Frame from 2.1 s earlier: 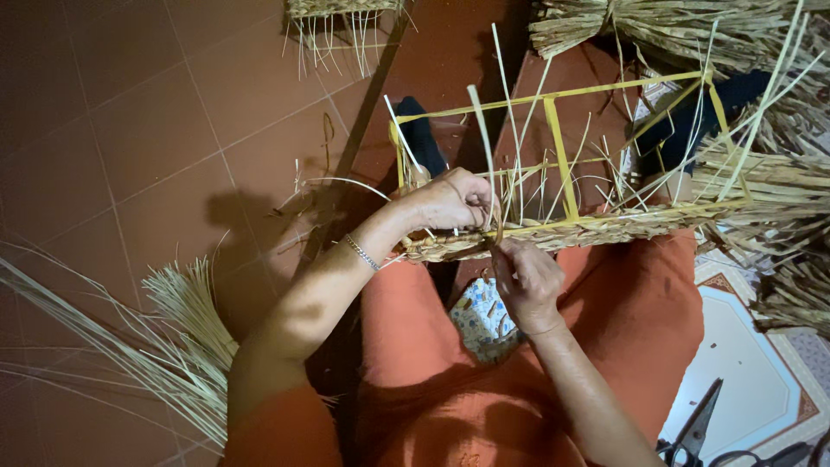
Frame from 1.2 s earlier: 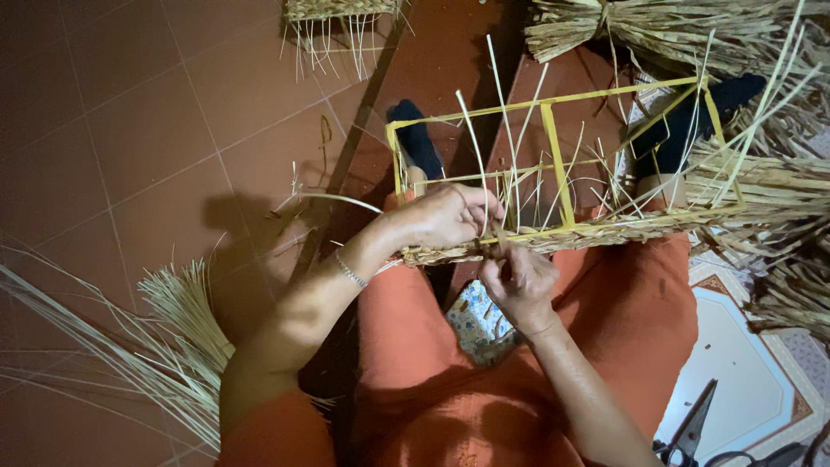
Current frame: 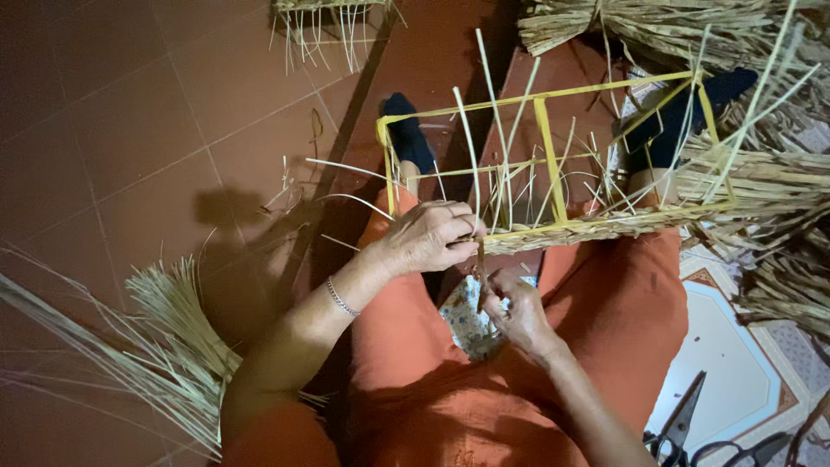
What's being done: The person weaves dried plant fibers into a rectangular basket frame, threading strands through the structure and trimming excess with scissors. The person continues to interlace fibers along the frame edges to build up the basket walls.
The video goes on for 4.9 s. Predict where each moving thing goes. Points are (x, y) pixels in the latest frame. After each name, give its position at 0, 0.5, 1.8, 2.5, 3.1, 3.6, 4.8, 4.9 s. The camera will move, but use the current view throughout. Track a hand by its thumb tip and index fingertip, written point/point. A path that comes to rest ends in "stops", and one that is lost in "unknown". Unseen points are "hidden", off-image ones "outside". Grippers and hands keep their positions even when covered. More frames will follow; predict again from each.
dried fiber weaving strand: (481, 266) (510, 258) (486, 221) (502, 207) (486, 226) (490, 231) (502, 248) (502, 250)
left hand: (474, 245)/(476, 237) (469, 246)/(469, 237) (483, 212)/(489, 207) (495, 224)/(498, 216) (481, 221)/(491, 221) (474, 231)/(487, 229) (490, 215)/(483, 223) (489, 211)/(483, 219)
right hand: (496, 299)/(496, 299) (557, 289)/(557, 266) (504, 256)/(502, 235) (505, 260)/(501, 232) (496, 241)/(511, 239) (503, 239)/(509, 245) (507, 255)/(520, 261) (508, 258)/(521, 262)

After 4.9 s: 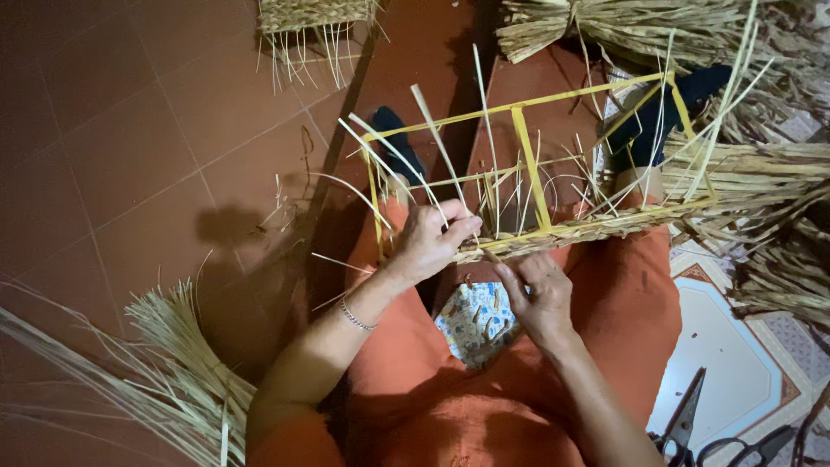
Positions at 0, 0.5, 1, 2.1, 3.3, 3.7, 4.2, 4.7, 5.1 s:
dried fiber weaving strand: (493, 258) (491, 254) (490, 223) (481, 229) (481, 236) (489, 244) (492, 257) (494, 251) (488, 259)
left hand: (476, 221)/(471, 229) (445, 210)/(473, 180) (478, 230)/(489, 211) (481, 229)/(485, 223) (482, 231)/(485, 225) (461, 234)/(488, 215) (480, 254)/(487, 231) (481, 254)/(493, 242) (480, 255)/(483, 239)
right hand: (499, 265)/(512, 269) (513, 271)/(512, 263) (498, 234)/(515, 224) (496, 263)/(498, 243) (487, 247)/(495, 246) (500, 256)/(505, 260) (496, 271)/(504, 266) (491, 260)/(508, 261) (490, 274)/(492, 276)

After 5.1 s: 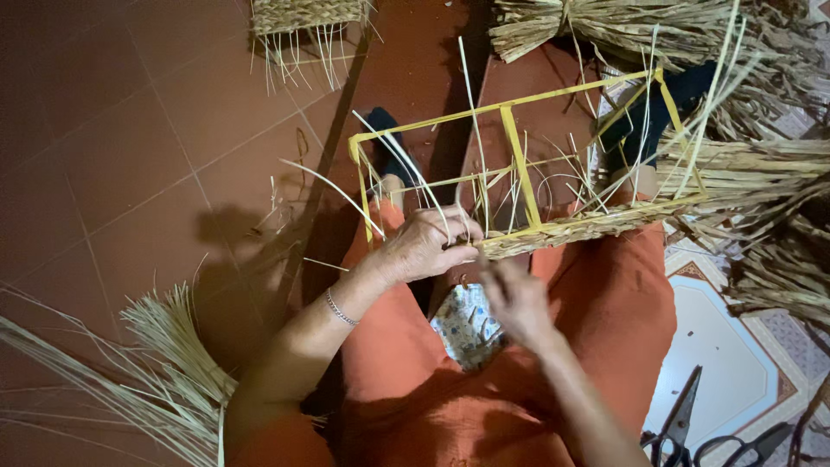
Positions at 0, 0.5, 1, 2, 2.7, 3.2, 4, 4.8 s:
dried fiber weaving strand: (482, 259) (494, 254) (473, 227) (482, 218) (483, 222) (484, 230) (486, 234) (504, 250)
left hand: (474, 256)/(477, 240) (462, 257)/(475, 238) (470, 246)/(481, 231) (472, 211)/(471, 200) (484, 214)/(489, 206) (486, 231)/(496, 226) (492, 237)/(490, 231) (480, 243)/(502, 228)
right hand: (485, 275)/(487, 277) (518, 262)/(512, 264) (481, 235)/(480, 233) (494, 273)/(499, 240) (503, 269)/(501, 237) (501, 274)/(504, 243) (492, 254)/(506, 244) (507, 257)/(517, 264)

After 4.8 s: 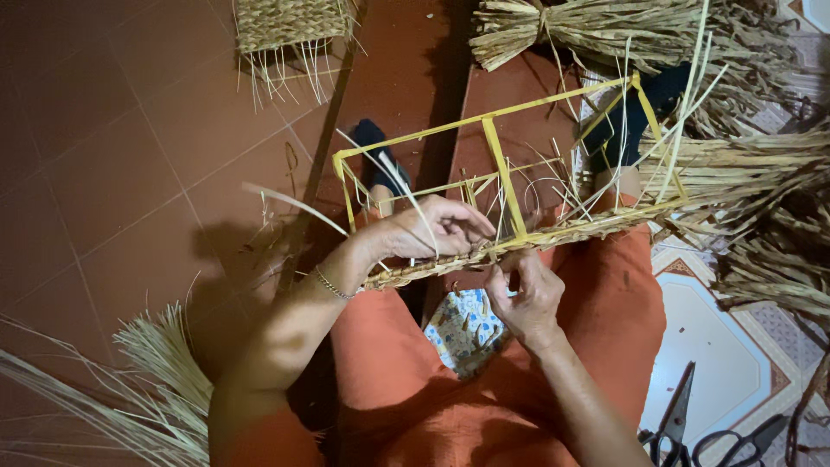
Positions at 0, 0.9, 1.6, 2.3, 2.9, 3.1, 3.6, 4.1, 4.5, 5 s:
dried fiber weaving strand: (493, 256) (486, 252) (478, 217) (480, 232) (480, 232) (480, 234) (480, 233) (482, 240) stops
left hand: (469, 250)/(490, 234) (466, 242)/(474, 233) (473, 232)/(478, 206) (469, 230)/(478, 230) (477, 231)/(481, 226) (471, 232)/(478, 227) (477, 232)/(478, 225) (475, 241)/(482, 238) (484, 245)/(485, 243) (478, 237)/(481, 230)
right hand: (496, 263)/(506, 269) (510, 266)/(506, 268) (503, 268)/(502, 254) (503, 271)/(495, 244) stops

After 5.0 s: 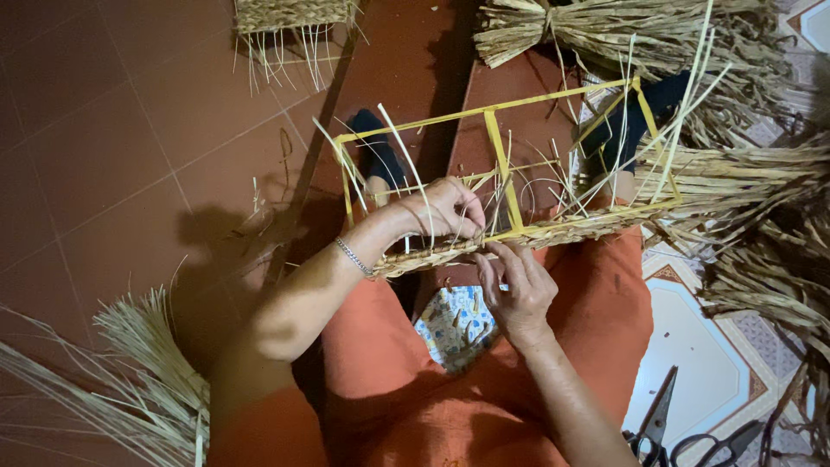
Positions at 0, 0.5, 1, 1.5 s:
yellow basket frame with woven fiber side: (512, 202) (513, 206) (508, 210) (478, 187)
dried fiber weaving strand: (479, 240) (485, 248) (494, 258) hidden
left hand: (473, 234)/(476, 227) (467, 240)/(483, 226) (449, 254)/(476, 240) (447, 242)/(448, 241)
right hand: (483, 255)/(493, 244) (492, 257)/(499, 260) (500, 263)/(504, 264) (496, 287)/(507, 294)

